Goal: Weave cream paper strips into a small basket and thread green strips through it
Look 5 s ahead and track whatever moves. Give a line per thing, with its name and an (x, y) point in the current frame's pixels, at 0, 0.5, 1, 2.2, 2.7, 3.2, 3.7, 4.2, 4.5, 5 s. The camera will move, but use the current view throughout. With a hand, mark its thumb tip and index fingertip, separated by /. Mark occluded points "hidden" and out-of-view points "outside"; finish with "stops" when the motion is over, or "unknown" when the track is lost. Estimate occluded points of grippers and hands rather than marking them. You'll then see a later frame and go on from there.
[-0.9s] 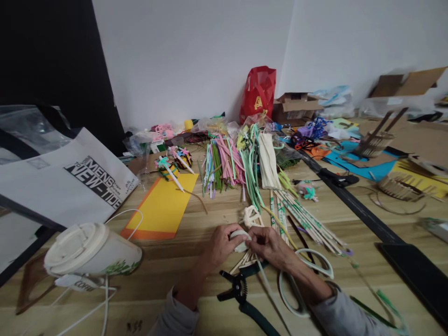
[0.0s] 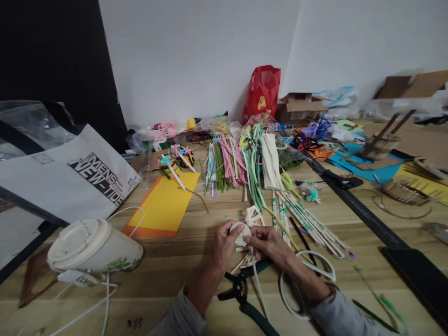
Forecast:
cream coiled strip disc: (241, 234) (243, 238) (242, 239) (246, 246) (245, 245) (243, 235) (243, 239) stops
left hand: (245, 226)/(242, 234) (250, 236)/(248, 238) (250, 233)/(246, 240) (248, 246)/(249, 250) (249, 242)/(248, 246) (246, 229)/(243, 234) (250, 236)/(247, 235) (247, 230)/(243, 235) stops
right hand: (243, 238)/(250, 248) (247, 242)/(254, 253) (247, 241)/(252, 245) (252, 249)/(260, 257) (248, 248)/(253, 250) (247, 239)/(250, 243) (246, 241)/(251, 250) (249, 235)/(255, 241) stops

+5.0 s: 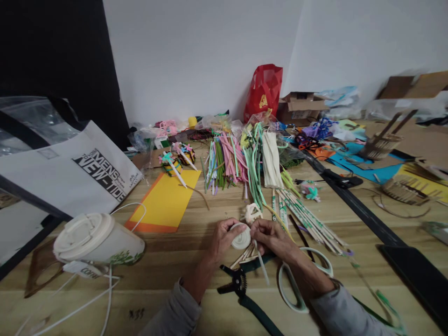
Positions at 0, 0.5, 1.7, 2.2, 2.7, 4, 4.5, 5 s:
cream coiled strip disc: (241, 236) (239, 234) (246, 237) (246, 238) (240, 233) (242, 227) (247, 223) (248, 236)
left hand: (247, 227)/(243, 234) (243, 224)/(240, 232) (250, 232)/(248, 237) (250, 232)/(249, 239) (243, 222)/(240, 232) (243, 223)/(245, 228) (249, 227)/(247, 226) (254, 239)/(251, 238)
right hand: (249, 231)/(253, 238) (242, 236)/(246, 240) (253, 239)/(259, 245) (251, 238)/(256, 245) (243, 242)/(249, 242) (243, 234)/(246, 239) (248, 227)/(250, 235) (251, 241)/(257, 247)

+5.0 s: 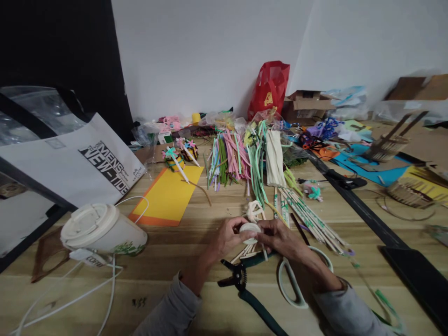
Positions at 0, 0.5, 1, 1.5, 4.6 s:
cream coiled strip disc: (250, 232) (248, 234) (246, 229) (246, 227) (257, 220)
cream woven basket frame: (255, 211) (255, 211) (255, 211) (255, 211) (259, 222)
left hand: (255, 235)/(252, 234) (253, 229)/(249, 236) (250, 222)/(246, 229) (249, 221)/(247, 224) unknown
right hand: (252, 237)/(258, 243) (252, 236)/(257, 240) (251, 233)/(254, 235) (250, 230)/(253, 237) (266, 219)/(261, 222)

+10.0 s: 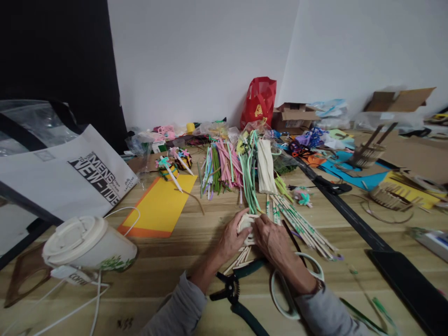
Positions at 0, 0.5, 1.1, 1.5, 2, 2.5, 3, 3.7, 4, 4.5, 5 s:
cream coiled strip disc: (246, 226) (243, 226) (240, 225) (239, 225) (241, 225) (245, 231) (246, 238) stops
left hand: (251, 229)/(251, 213) (243, 219)/(245, 220) (235, 214)/(237, 217) (234, 214)/(236, 216) (235, 216)/(236, 218) (245, 223)/(245, 219) (250, 227)/(246, 229) (246, 222)/(244, 224) stops
right hand: (258, 227)/(255, 230) (249, 227)/(246, 229) (252, 223)/(251, 223) (251, 224)/(250, 227) (250, 222)/(250, 223) (253, 221)/(252, 223) (251, 224)/(250, 224) (249, 224)/(248, 224) (252, 220)/(253, 225) (252, 225)/(251, 228) (250, 223)/(252, 226)

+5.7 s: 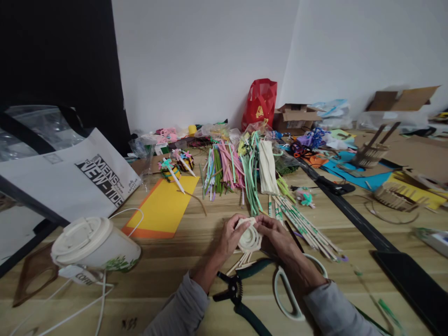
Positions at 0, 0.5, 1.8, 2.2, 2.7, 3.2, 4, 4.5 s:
left hand: (250, 224)/(247, 225) (250, 223)/(247, 224) (249, 222)/(248, 224) (248, 222)/(249, 226) (248, 223)/(249, 226) (249, 224)/(251, 227) (249, 225)/(251, 229) (241, 219)/(244, 220)
right hand: (253, 224)/(255, 227) (252, 224)/(255, 228) (251, 226)/(253, 228) (251, 224)/(253, 228) (250, 225)/(250, 228) (250, 224)/(250, 230) (250, 225)/(253, 231) (244, 231)/(243, 229)

